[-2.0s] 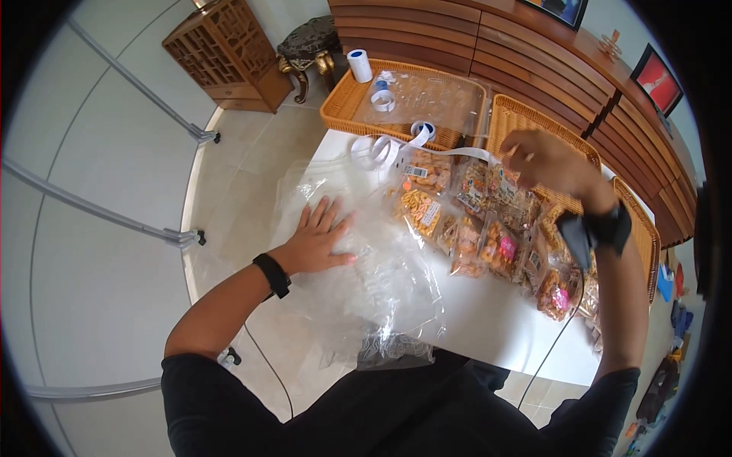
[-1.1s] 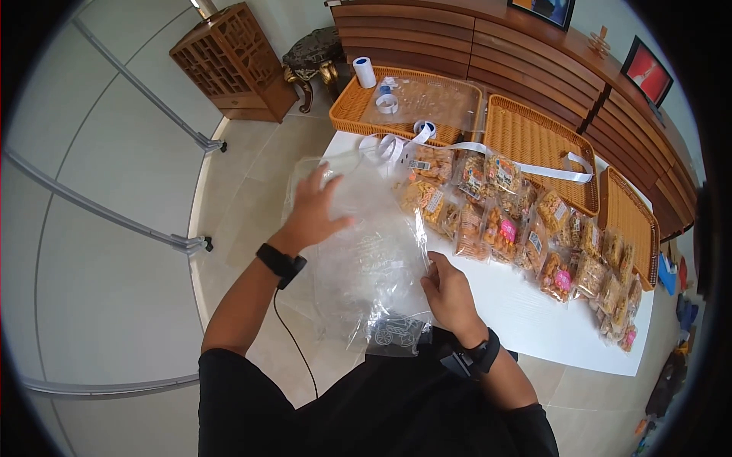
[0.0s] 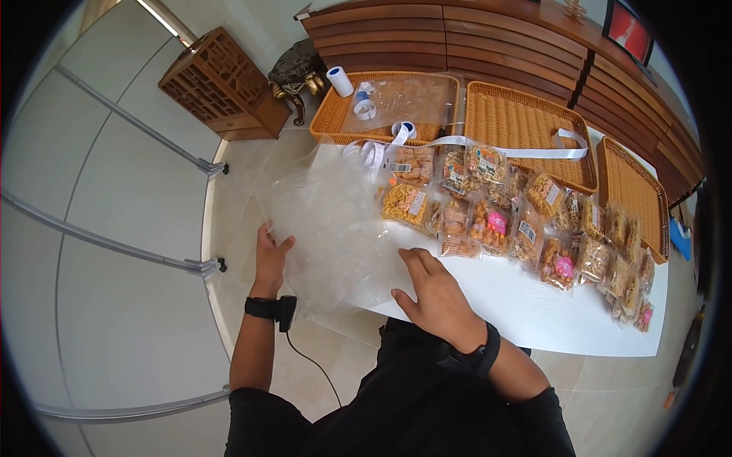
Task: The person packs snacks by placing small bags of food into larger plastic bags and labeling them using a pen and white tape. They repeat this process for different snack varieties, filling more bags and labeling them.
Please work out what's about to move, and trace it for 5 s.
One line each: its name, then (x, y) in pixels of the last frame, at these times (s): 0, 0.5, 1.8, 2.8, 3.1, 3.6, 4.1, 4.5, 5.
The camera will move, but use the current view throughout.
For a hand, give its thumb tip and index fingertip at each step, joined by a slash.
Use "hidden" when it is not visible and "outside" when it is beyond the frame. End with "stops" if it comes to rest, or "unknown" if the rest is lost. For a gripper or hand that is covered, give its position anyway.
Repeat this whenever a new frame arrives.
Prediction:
stack of clear plastic bags: (329, 234) (321, 235) (320, 240) (288, 238) (265, 230) (306, 219) (308, 218) (314, 215) (316, 213)
left hand: (292, 239)/(274, 221) (282, 246)/(272, 235) (289, 265)/(271, 250) (257, 254)/(261, 238) (223, 239)/(225, 225) (271, 167)/(280, 165) (342, 209)/(340, 215) (359, 215)/(359, 217) (309, 208)/(320, 195)
right hand: (399, 292)/(405, 251) (427, 306)/(432, 275) (388, 299)/(373, 270) (411, 308)/(404, 281) (412, 310)/(406, 292) stops

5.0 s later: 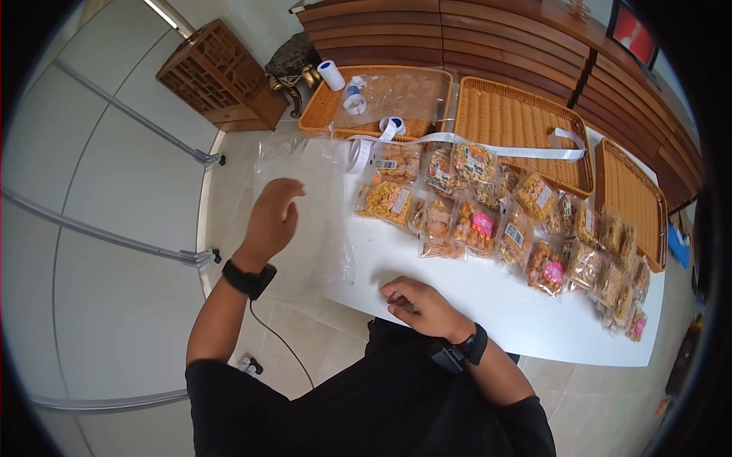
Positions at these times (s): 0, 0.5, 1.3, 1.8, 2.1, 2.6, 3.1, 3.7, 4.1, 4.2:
left hand: (290, 205)/(301, 193) (343, 317)/(344, 298) (362, 279)/(360, 271) (319, 318)/(313, 282) (307, 301)/(305, 275) (307, 278)/(302, 275) (316, 290)/(301, 259) (320, 281)/(313, 268) (316, 286)/(313, 273) (312, 284)/(312, 274)
right hand: (391, 309)/(386, 294) (444, 314)/(438, 295) (567, 325)/(570, 314) (524, 343)/(526, 320) (521, 344)/(520, 318) (503, 358)/(501, 327) (505, 340)/(504, 314) (502, 335)/(501, 311) stops

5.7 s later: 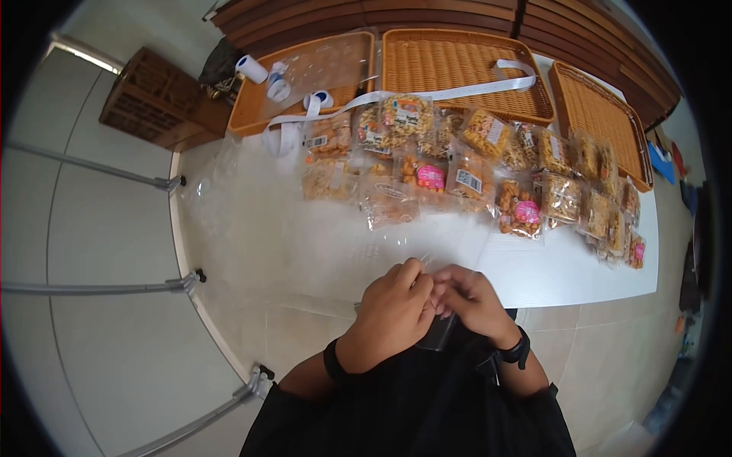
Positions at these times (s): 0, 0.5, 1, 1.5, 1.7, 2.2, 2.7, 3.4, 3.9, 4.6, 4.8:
clear plastic bag with white print: (366, 254) (382, 290) (416, 293) (415, 291) (413, 303) (387, 220) (404, 140) (424, 197) (418, 245) (400, 319) (394, 333)
left hand: (423, 299)/(422, 293) (443, 333)/(432, 328) (308, 248)/(301, 235) (333, 252)/(334, 251) (306, 249)/(305, 253) (260, 213)/(272, 218) (290, 203)/(299, 200) (341, 259)/(341, 263) (323, 304)/(320, 304) (287, 219)/(283, 203) (301, 259)/(292, 236)
right hand: (435, 290)/(429, 283) (464, 281)/(463, 272) (487, 278)/(482, 268) (488, 278)/(484, 273) (497, 279)/(492, 278) (550, 268)/(507, 250) (467, 235)/(430, 245) (480, 284)/(459, 259) (488, 258)/(476, 253) (462, 362)/(446, 338) (542, 263)/(503, 260)

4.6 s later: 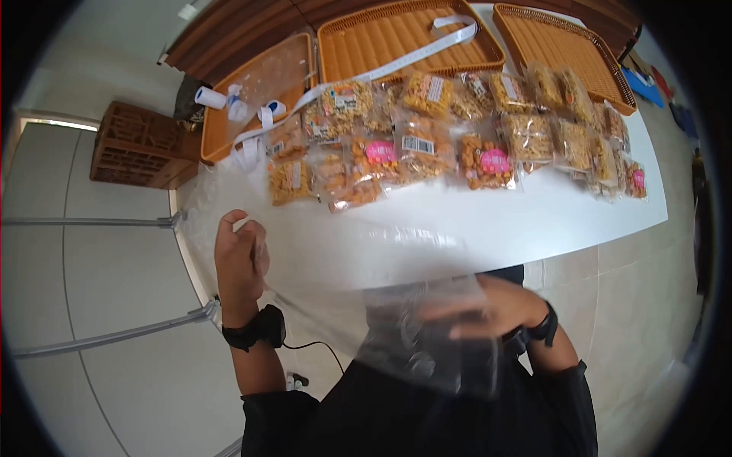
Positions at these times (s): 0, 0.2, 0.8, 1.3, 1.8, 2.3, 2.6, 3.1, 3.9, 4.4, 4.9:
clear plastic bag with white print: (383, 299) (386, 316) (390, 259) (370, 179) (376, 230) (424, 232) (434, 258) (407, 269) (414, 254) (407, 254) (400, 254)
left hand: (253, 226)/(249, 213) (279, 260)/(269, 241) (291, 246)/(266, 228) (272, 167)/(259, 159) (431, 307)/(412, 295) (386, 286)/(362, 274) (266, 314)/(230, 293) (422, 308)/(405, 302) (456, 264)/(433, 255) (457, 270)/(440, 258) (455, 269)/(436, 253)
right hand: (451, 334)/(424, 310) (520, 211)/(479, 218) (486, 231)/(482, 213) (478, 138)/(464, 123) (442, 281)/(427, 233) (523, 238)/(508, 207) (527, 236)/(507, 225) (485, 242)/(479, 222) (471, 242)/(471, 224) (534, 224)/(553, 218) (580, 121)/(566, 61)

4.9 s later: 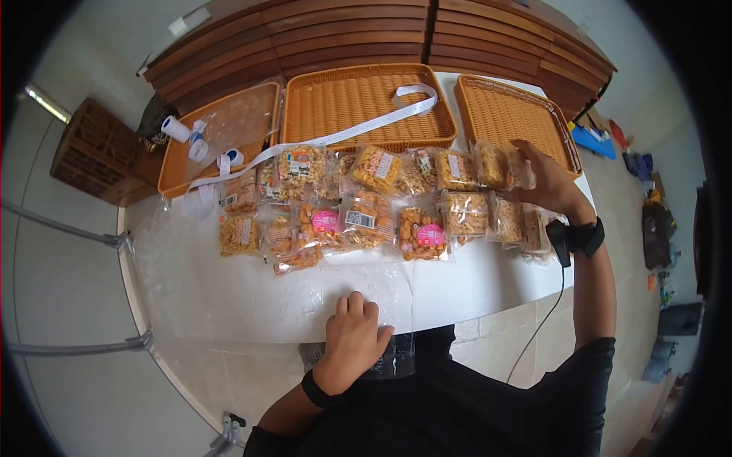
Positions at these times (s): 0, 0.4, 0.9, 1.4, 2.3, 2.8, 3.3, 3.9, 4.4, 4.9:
clear plastic bag with white print: (337, 314) (338, 314) (332, 317) (329, 322) (326, 334) (292, 320) (294, 317) (281, 317) (284, 311) (270, 310)
small packet of yellow snacks: (518, 168) (498, 160) (510, 174) (414, 310) (399, 333) (351, 314) (359, 311) (303, 305) (320, 311) (308, 307)
left hand: (388, 329)/(370, 315) (387, 331)/(370, 315) (394, 334)/(372, 318) (392, 337)/(380, 326) (383, 345)/(381, 342) (352, 352)/(348, 349) (355, 345)/(352, 342) (339, 340)/(337, 333) (355, 352)/(352, 346) (344, 354)/(341, 346)
right hand: (518, 198)/(515, 141) (499, 188)/(494, 131) (509, 204)/(511, 139) (431, 329)/(408, 285) (416, 347)/(386, 304) (355, 335)/(349, 282) (390, 329)/(393, 317) (346, 325)/(327, 299) (369, 349)/(357, 325) (353, 348)/(343, 337)

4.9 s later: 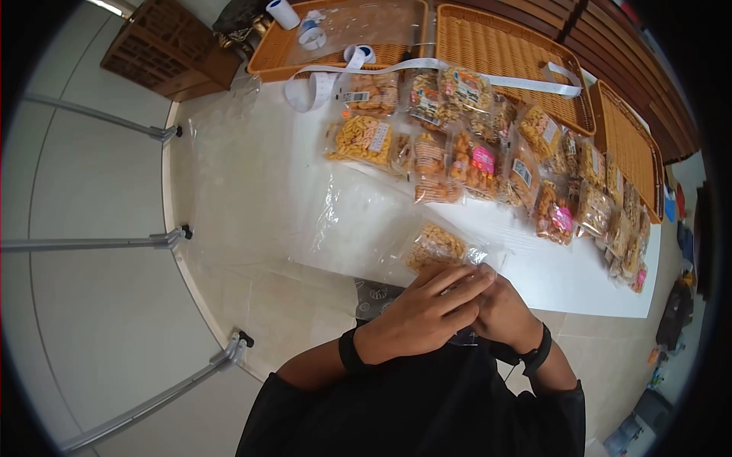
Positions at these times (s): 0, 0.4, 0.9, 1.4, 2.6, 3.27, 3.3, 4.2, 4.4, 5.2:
clear plastic bag with white print: (389, 240) (388, 238) (379, 238) (379, 239) (406, 242) (432, 256) (432, 254) (430, 256) (423, 259) (386, 262)
small packet of yellow snacks: (435, 249) (405, 234) (367, 226) (343, 208) (344, 199) stops
small packet of golden snacks: (619, 232) (619, 232) (619, 232) (619, 232) (619, 232) (619, 232) (619, 232) (621, 231) (619, 231) (449, 287)
left hand: (466, 315)/(468, 306) (465, 314)/(463, 308) (456, 312)/(451, 307) (452, 305)/(449, 301) (444, 300)/(440, 297) (451, 289)/(450, 285) (450, 289)/(449, 285) (447, 291)/(446, 287) (446, 293)/(444, 288) (440, 299)/(439, 298)
right hand: (462, 309)/(458, 293) (436, 297)/(426, 270) (419, 281)/(401, 259) (398, 265)/(370, 239) (390, 265)/(375, 241) (631, 281)/(656, 242) (628, 285)/(655, 241) (622, 258)/(639, 208) (619, 260)/(634, 207) (454, 312)/(449, 254)

